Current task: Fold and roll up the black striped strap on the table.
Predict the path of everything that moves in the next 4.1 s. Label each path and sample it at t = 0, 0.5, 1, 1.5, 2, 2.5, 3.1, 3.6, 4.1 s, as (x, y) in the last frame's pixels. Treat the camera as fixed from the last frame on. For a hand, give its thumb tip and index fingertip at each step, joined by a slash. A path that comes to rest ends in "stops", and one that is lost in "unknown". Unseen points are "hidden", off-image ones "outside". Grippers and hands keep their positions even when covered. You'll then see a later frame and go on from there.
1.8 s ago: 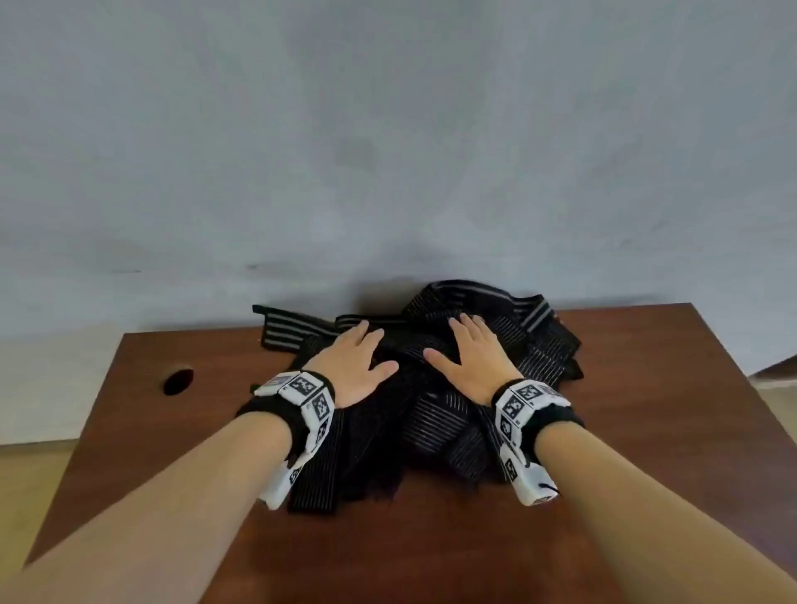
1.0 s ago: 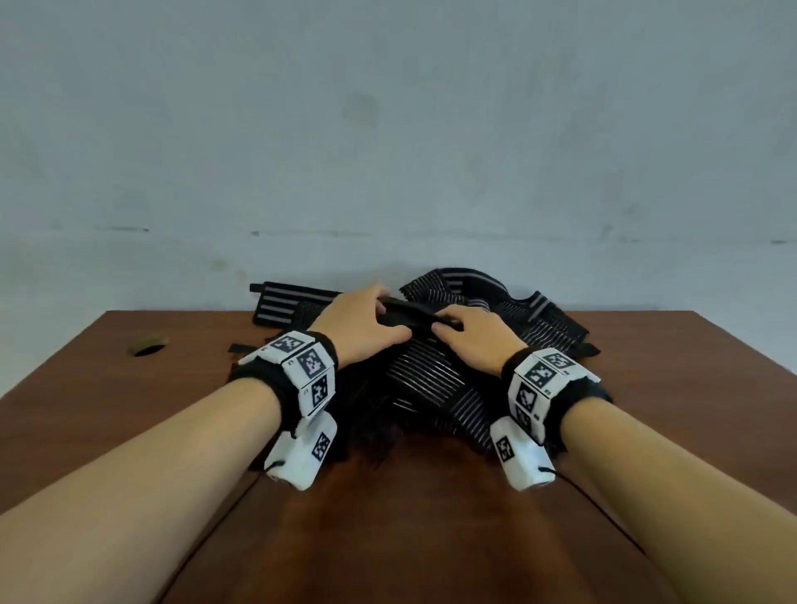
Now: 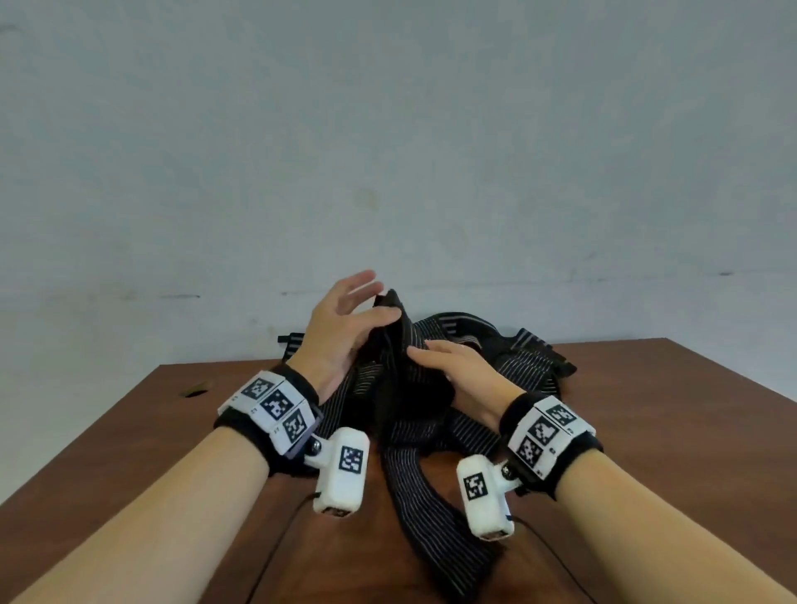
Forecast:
black strap with thin white stripes: (413, 417) (394, 363) (408, 346) (451, 328) (405, 333) (405, 300) (436, 310) (384, 314) (343, 335)
left hand: (396, 317)/(381, 278) (393, 299)/(376, 271) (396, 341)/(403, 330) (392, 319)/(384, 308) (392, 306)/(397, 301) (347, 307)/(351, 300) (407, 315)/(417, 319) (369, 301)/(370, 305) (363, 295)/(359, 304)
right hand: (407, 351)/(403, 353) (379, 322)/(414, 272) (415, 293)/(419, 284) (465, 277)/(467, 264) (411, 341)/(401, 292) (431, 288)/(425, 288) (443, 277)/(434, 273) (507, 269)/(543, 284) (344, 315)/(348, 275)

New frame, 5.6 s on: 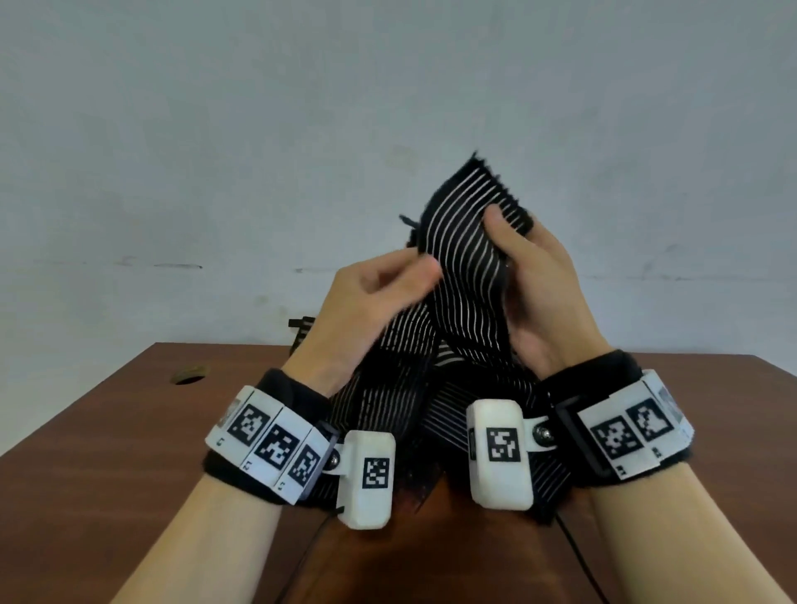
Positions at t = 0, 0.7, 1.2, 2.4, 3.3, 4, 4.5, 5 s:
black strap with thin white stripes: (458, 286) (381, 312) (413, 271) (411, 322) (393, 333) (394, 325) (405, 331) (396, 333)
left hand: (435, 261)/(452, 266) (351, 247)/(370, 270) (357, 262)/(370, 274) (401, 255)/(393, 247) (387, 252)/(406, 263) (403, 257)/(414, 241) (400, 262)/(410, 246) (403, 258)/(408, 254)
right hand: (482, 216)/(466, 218) (434, 278)/(434, 254) (517, 233)/(504, 207) (446, 263)/(446, 254) (416, 292)/(408, 274) (410, 287)/(434, 259) (415, 293)/(426, 298) (430, 258)/(418, 279)

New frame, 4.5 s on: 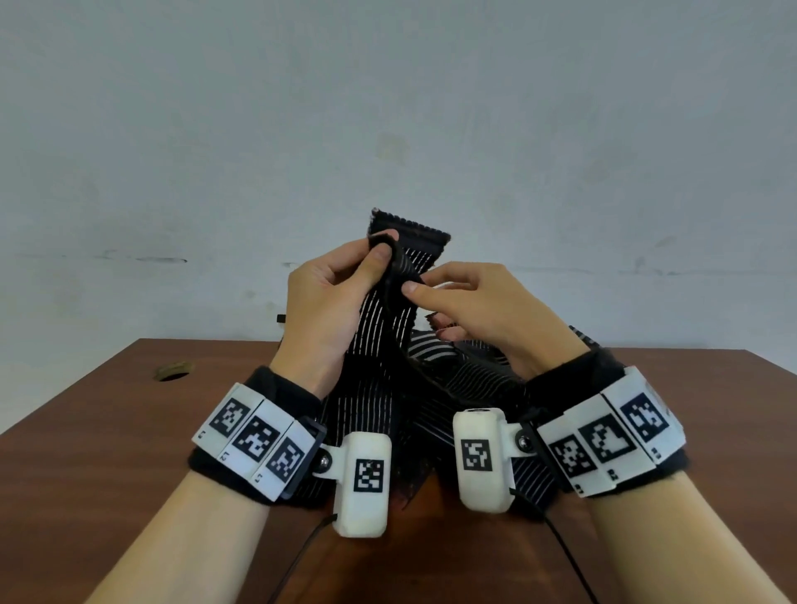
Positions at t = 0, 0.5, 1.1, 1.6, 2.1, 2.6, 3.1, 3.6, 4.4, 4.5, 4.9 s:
black strap with thin white stripes: (389, 324) (379, 326) (395, 312) (397, 316) (394, 326) (396, 327) (399, 326) (399, 333) (367, 315) (367, 319) (396, 360)
left hand: (383, 251)/(394, 235) (386, 247)/(392, 243) (361, 253)/(342, 208) (369, 249)/(379, 231) (376, 242)/(377, 230) (370, 244)/(369, 228) (379, 246)/(383, 231) (376, 245)/(383, 240) (318, 227)/(331, 222) (314, 220)/(329, 216) (386, 231)/(363, 206)
right hand: (399, 284)/(411, 289) (414, 247)/(402, 270) (424, 250)/(437, 223) (414, 257)/(434, 231) (411, 267)/(434, 233) (429, 248)/(440, 237) (434, 244)/(427, 232) (431, 252)/(431, 246) (386, 289)/(377, 330) (379, 293)/(362, 333) (395, 292)/(389, 263)

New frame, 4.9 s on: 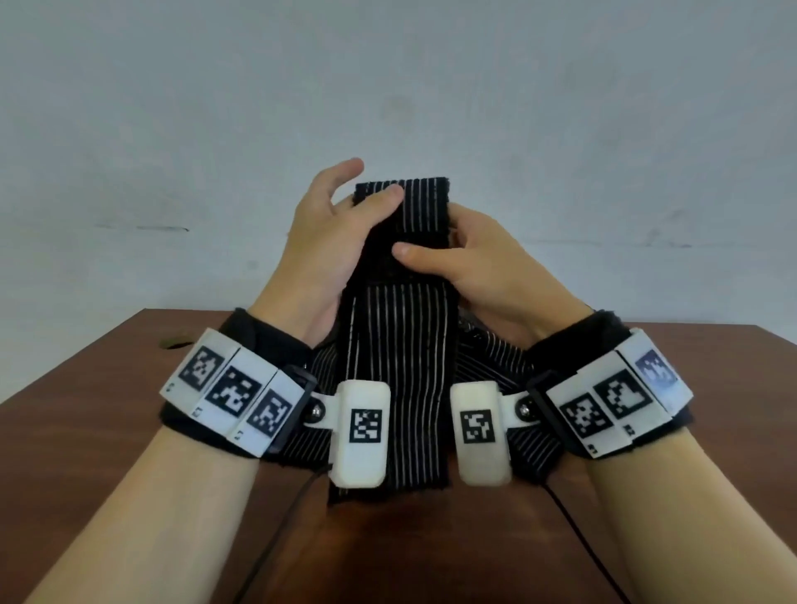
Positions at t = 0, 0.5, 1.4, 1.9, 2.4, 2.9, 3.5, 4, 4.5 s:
black strap with thin white stripes: (401, 324) (435, 294) (437, 304) (414, 329) (412, 344) (403, 346) (404, 346) (416, 342) (411, 340)
left hand: (392, 188)/(367, 164) (430, 229)/(392, 191) (441, 311)/(455, 274) (399, 221)/(408, 221) (407, 224)/(410, 233) (397, 218)/(406, 235) (400, 226)/(416, 233) (405, 223)/(418, 221) (399, 225)/(412, 226)
right hand: (401, 253)/(394, 224) (476, 173)/(436, 195) (471, 199)/(461, 194) (440, 230)/(430, 220) (434, 252)/(419, 230) (424, 243)/(420, 233) (424, 250)/(419, 232) (438, 232)/(432, 228) (433, 239)/(426, 223)

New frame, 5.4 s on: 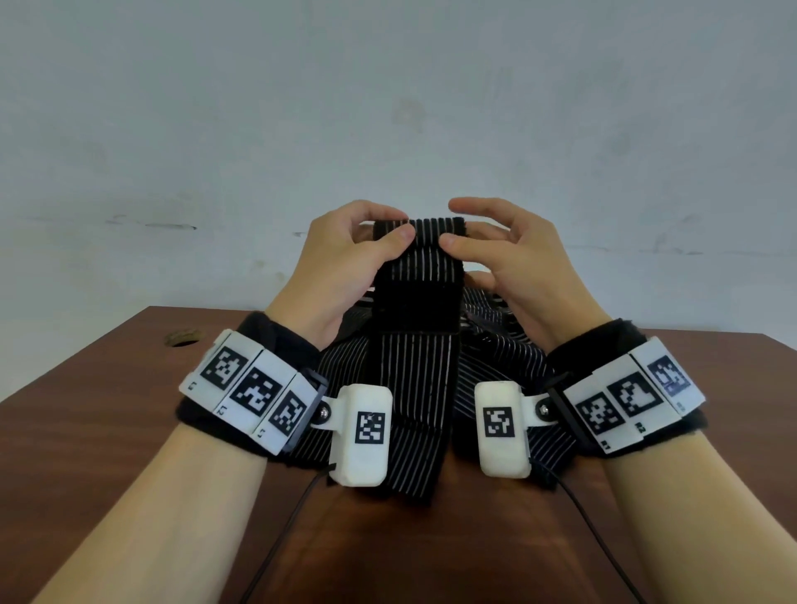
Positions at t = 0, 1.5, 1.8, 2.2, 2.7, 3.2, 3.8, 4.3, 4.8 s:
black strap with thin white stripes: (417, 336) (406, 342) (409, 326) (406, 322) (420, 316) (423, 309) (421, 319) (419, 311) (417, 303)
left hand: (407, 227)/(409, 219) (400, 211)/(412, 215) (391, 200)/(408, 210) (396, 202)/(412, 208) (398, 193)/(422, 223) (397, 203)/(418, 202) (398, 223)/(408, 207) (409, 211)/(415, 210) (418, 218)/(424, 206)
right hand: (446, 235)/(448, 206) (434, 249)/(432, 217) (440, 217)/(422, 228) (439, 224)/(427, 215) (444, 230)/(442, 203) (436, 239)/(435, 215) (446, 261)/(442, 239) (450, 222)/(439, 215) (440, 220)/(427, 220)

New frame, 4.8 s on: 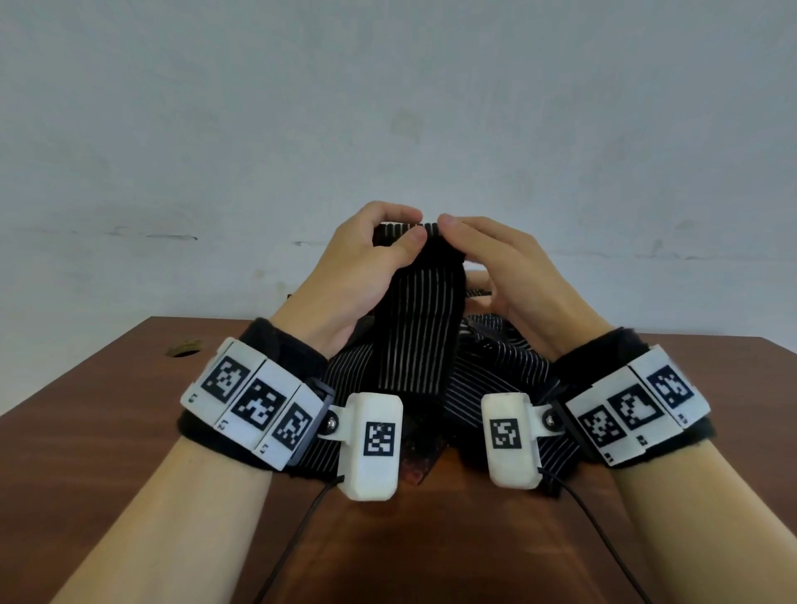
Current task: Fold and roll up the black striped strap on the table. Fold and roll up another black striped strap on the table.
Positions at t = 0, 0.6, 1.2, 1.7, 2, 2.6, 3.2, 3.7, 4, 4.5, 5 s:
black strap with thin white stripes: (418, 311) (416, 301) (411, 289) (426, 271) (423, 259) (424, 248) (526, 257) (707, 349) (714, 377) stops
left hand: (418, 228)/(424, 216) (414, 222)/(419, 219) (410, 224)/(417, 225) (418, 224)/(424, 249) (422, 251)/(414, 230) (413, 253)/(405, 229) (504, 259)/(494, 251) (677, 291)/(655, 315) (736, 307)/(690, 345) (734, 308)/(702, 345) (707, 270)/(681, 325)
right hand: (441, 230)/(428, 230) (442, 221)/(430, 236) (430, 255)/(430, 229) (441, 259)/(438, 220) (437, 240)/(435, 244) (443, 238)/(436, 236) (550, 244)/(536, 247) (729, 346)/(725, 346) (735, 377)/(737, 372) (723, 384)/(729, 373) (705, 364)/(718, 357)

